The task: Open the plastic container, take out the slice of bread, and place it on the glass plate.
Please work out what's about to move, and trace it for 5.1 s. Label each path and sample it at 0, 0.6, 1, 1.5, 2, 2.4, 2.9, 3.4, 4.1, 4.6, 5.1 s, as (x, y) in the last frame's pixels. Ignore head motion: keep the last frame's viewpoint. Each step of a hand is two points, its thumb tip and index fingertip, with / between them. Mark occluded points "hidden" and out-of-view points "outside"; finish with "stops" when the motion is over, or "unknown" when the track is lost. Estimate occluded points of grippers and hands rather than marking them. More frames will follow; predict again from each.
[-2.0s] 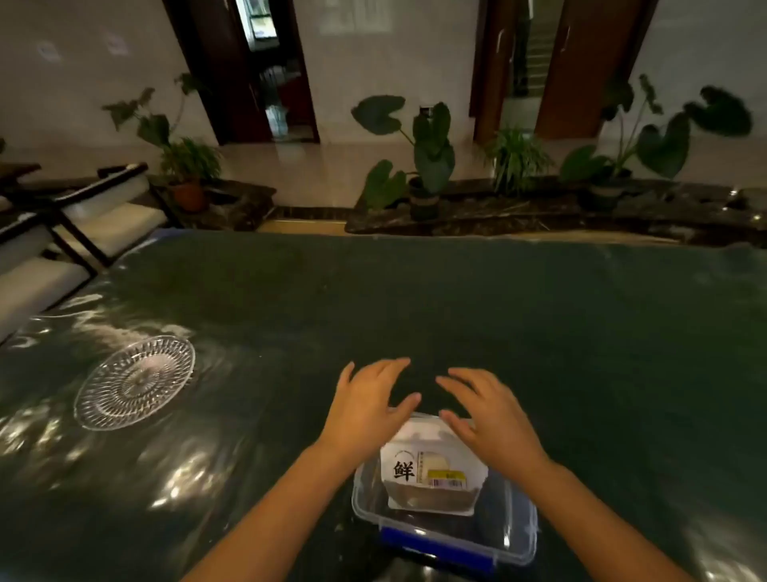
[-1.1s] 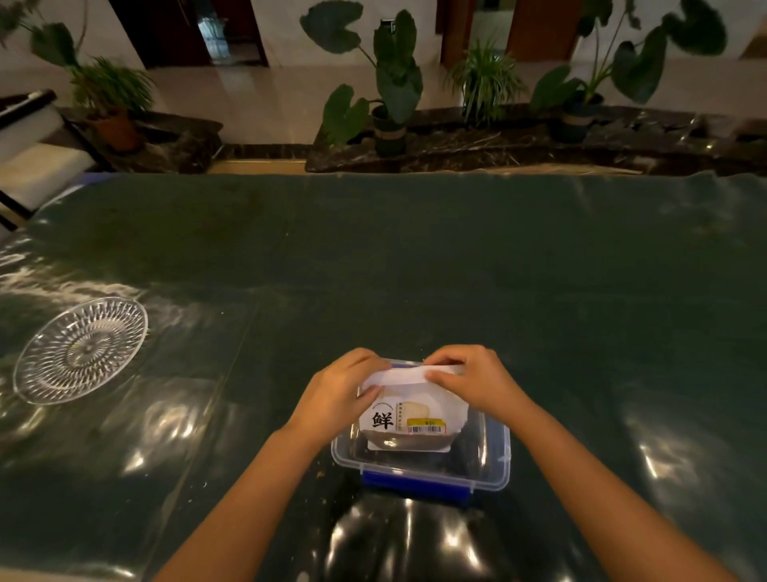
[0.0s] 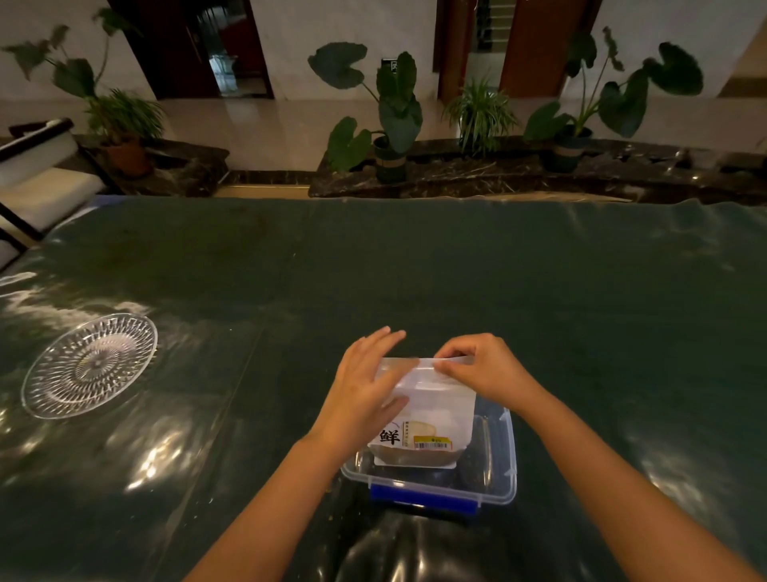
white paper bread bag: (424, 414) (421, 406) (420, 404) (417, 413) (419, 417) (415, 435) (422, 456) (427, 462) (444, 452) (411, 428) (411, 428)
pair of bread slices with notched top: hidden (408, 437) (408, 437) (408, 437) (408, 437) (408, 437) (408, 437) (408, 437) (414, 423) (439, 387) (420, 328)
left hand: (405, 396)/(414, 358) (392, 454)/(401, 438) (396, 463)/(409, 439) (388, 479)/(393, 472) (399, 383)/(378, 383) (340, 415)/(351, 414) (361, 420)/(364, 430) (370, 423)/(374, 428) (384, 411)/(388, 415) (400, 399)/(384, 320) (382, 329)/(387, 309)
right hand: (436, 364)/(431, 367) (438, 347)/(435, 349) (429, 341)/(426, 344) (436, 350)/(430, 337) (445, 448)/(448, 446) (503, 481)/(499, 468) (395, 422)/(383, 414) (413, 452)/(412, 424) (416, 426)/(424, 423) (461, 372)/(440, 362) (450, 295)/(433, 263)

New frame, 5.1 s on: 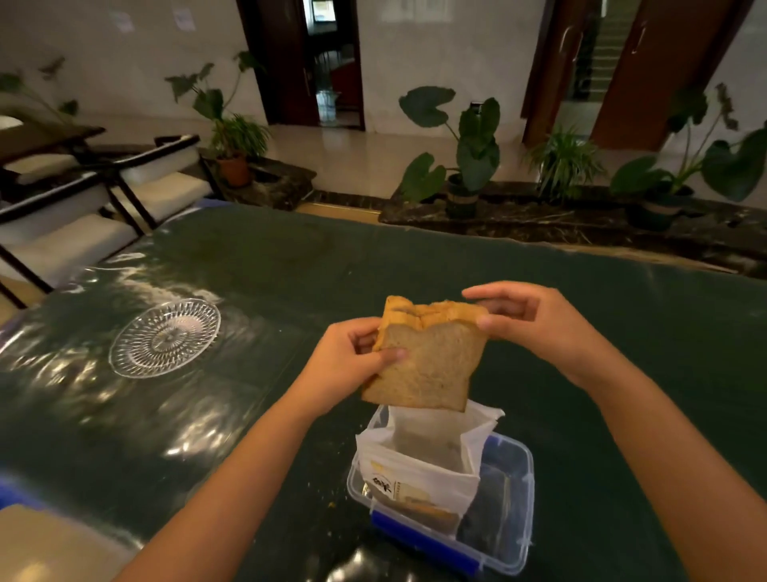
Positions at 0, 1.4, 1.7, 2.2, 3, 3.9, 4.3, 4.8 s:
pair of bread slices with notched top: (425, 355) (60, 315) (92, 291) (171, 306) (187, 308) (180, 321) stops
left hand: (402, 353)/(408, 334) (32, 312)/(46, 285) (68, 294)/(79, 270) (154, 303)/(164, 290) (176, 299)/(180, 300) (162, 322)/(164, 317) (158, 318)/(162, 310) (132, 288)/(146, 277)
right hand: (470, 331)/(460, 298) (91, 308)/(102, 288) (121, 289)/(126, 273) (186, 306)/(199, 299) (198, 308)/(202, 310) (186, 331)/(195, 322) (185, 328)/(193, 321) (150, 305)/(166, 295)

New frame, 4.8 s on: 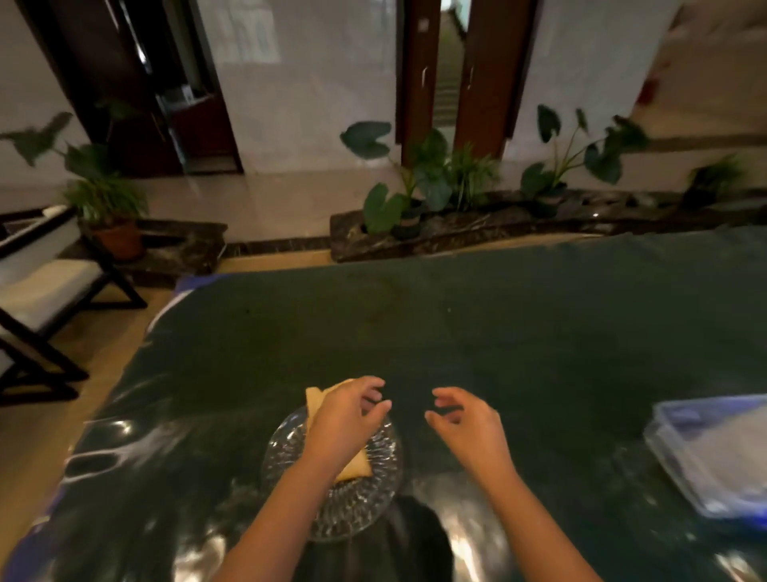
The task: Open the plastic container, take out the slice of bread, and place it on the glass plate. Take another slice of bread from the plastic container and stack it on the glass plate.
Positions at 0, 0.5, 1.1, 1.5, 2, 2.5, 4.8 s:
white paper bread bag: (733, 454) (733, 454) (733, 454) (733, 454) outside outside outside
left hand: (396, 403)/(393, 383) outside outside outside outside outside outside
right hand: (431, 415)/(437, 394) outside outside outside outside outside (749, 477)/(721, 463)

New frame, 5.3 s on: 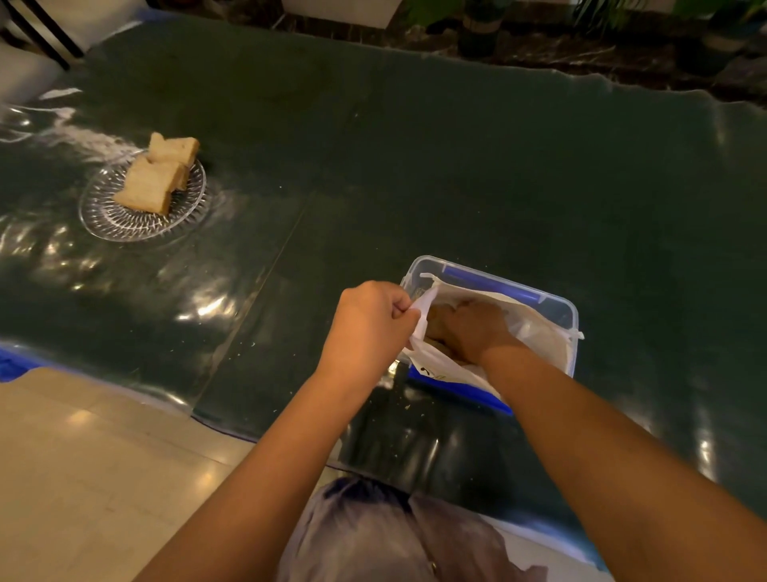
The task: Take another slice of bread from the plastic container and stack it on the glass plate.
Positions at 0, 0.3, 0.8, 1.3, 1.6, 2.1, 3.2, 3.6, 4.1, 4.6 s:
white paper bread bag: (509, 336) (508, 341) (491, 349) (499, 350) (503, 313) (464, 288) (464, 288) (464, 288) hidden hidden
pair of square bread slices: (440, 329) (439, 334) (438, 346) (436, 337) (445, 312) (498, 250) (179, 164) (96, 237) (136, 229) (171, 232)
left hand: (413, 312)/(417, 329) (413, 310)/(417, 326) (410, 317)/(413, 329) (414, 315)/(417, 328) (411, 288)/(414, 304) (438, 215)/(420, 156) (28, 134)/(17, 114) outside (27, 183)/(24, 157) (90, 187)/(99, 167)

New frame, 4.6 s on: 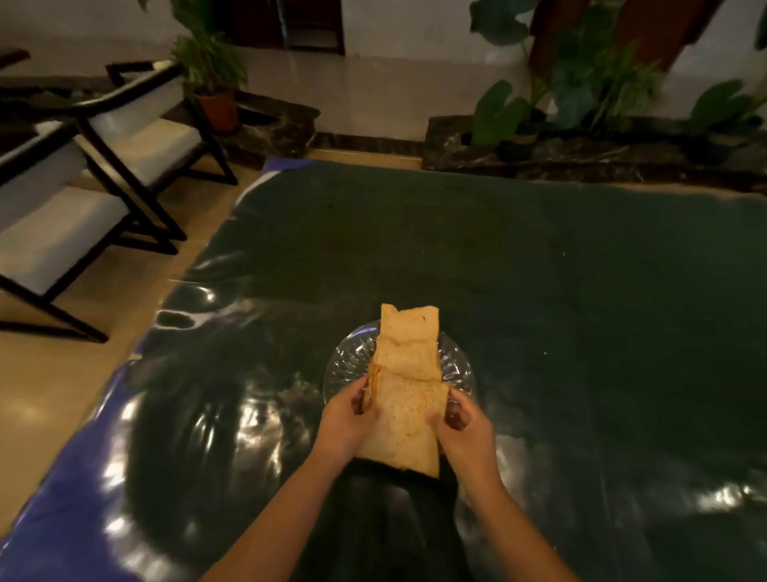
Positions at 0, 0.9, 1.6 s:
pair of square bread slices: (404, 421) (405, 406) (399, 417)
left hand: (379, 405)/(379, 374) (381, 399)/(376, 398) (371, 419)/(366, 415)
right hand: (427, 411)/(437, 383) (428, 407)/(438, 392) (422, 419)/(430, 403)

